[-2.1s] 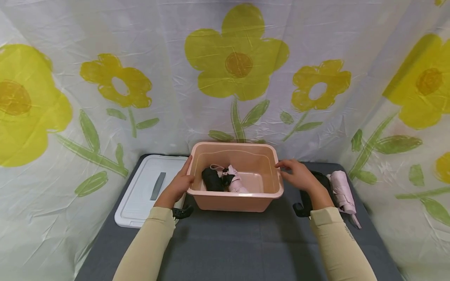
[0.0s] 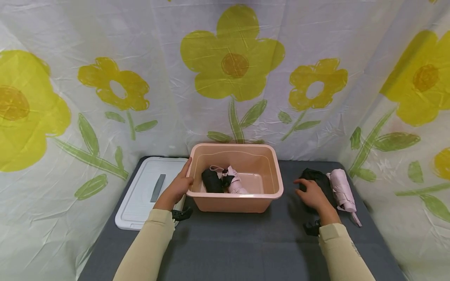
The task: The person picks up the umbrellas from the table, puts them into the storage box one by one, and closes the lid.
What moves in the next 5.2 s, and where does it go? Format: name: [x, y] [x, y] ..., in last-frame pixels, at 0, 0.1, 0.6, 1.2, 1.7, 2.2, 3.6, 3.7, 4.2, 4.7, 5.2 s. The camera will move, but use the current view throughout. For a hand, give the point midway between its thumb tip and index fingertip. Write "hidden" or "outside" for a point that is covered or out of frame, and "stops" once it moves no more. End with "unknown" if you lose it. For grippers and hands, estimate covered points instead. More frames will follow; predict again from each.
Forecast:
small black folded umbrella: [307, 176] [307, 176] [307, 176] [307, 176] [302, 184] [300, 183] [299, 182] [299, 181] [298, 175] [296, 168] [293, 163]
right hand: [290, 185] [291, 186] [294, 188] [296, 186] [292, 189] [292, 190] [292, 187] [291, 185] [290, 179] [288, 173] [285, 169]

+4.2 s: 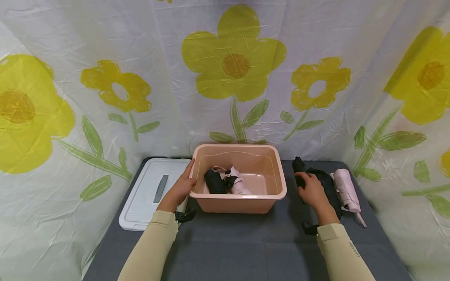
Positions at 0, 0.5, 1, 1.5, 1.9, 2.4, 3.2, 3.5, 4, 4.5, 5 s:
small black folded umbrella: [300, 176] [298, 168] [295, 163] [292, 159] [287, 156] [280, 153] [267, 158] [265, 159] [263, 159] [260, 160] [258, 161]
right hand: [293, 179] [291, 173] [288, 170] [284, 166] [279, 164] [272, 160] [258, 161] [256, 162] [254, 162] [252, 163] [250, 163]

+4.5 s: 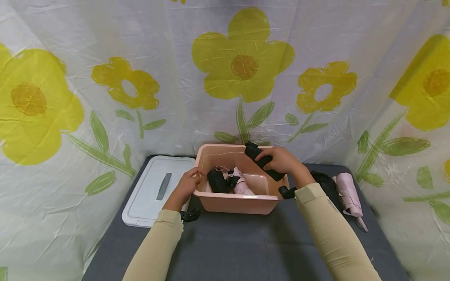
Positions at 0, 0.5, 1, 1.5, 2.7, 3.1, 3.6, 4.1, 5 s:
small black folded umbrella: [264, 161] [262, 161] [261, 163] [259, 165] [258, 175] [253, 183] stops
right hand: [256, 164] [254, 164] [252, 165] [252, 167] [251, 173] [252, 165] [253, 168] [257, 167] [263, 164]

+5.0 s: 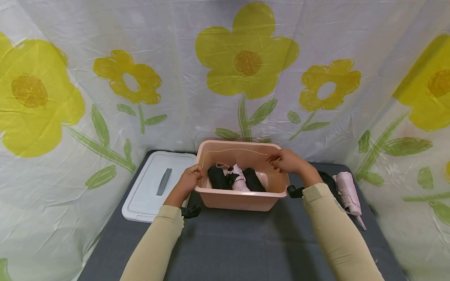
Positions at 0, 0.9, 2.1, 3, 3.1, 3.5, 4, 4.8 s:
large black folded umbrella: [330, 186] [330, 186] [330, 186] [330, 186] [330, 186] [330, 186] [330, 186] [322, 190]
right hand: [264, 161] [278, 161] [294, 174] [302, 180] [303, 181] [304, 183] [306, 185] [313, 188]

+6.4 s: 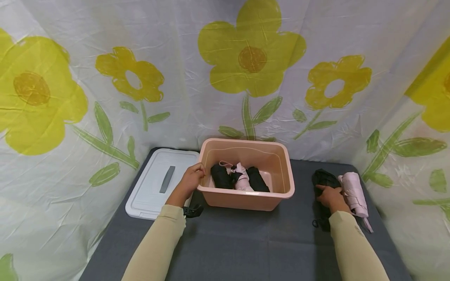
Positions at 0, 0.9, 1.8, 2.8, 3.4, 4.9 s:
large black folded umbrella: [328, 194] [328, 194] [320, 189] [313, 178] [309, 173] [296, 161]
right hand: [313, 191] [315, 194] [307, 188] [301, 176] [296, 171] [283, 161]

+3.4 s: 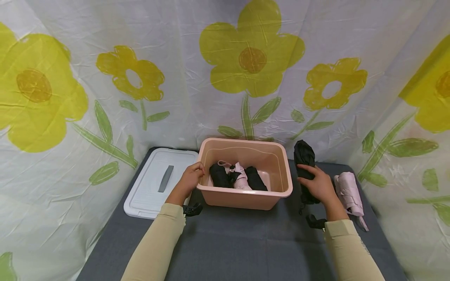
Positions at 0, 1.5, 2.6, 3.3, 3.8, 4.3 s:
large black folded umbrella: [307, 172] [295, 160] [283, 153] [269, 152] [262, 156] [260, 164]
right hand: [294, 170] [281, 161] [269, 155] [256, 154] [250, 159] [250, 165]

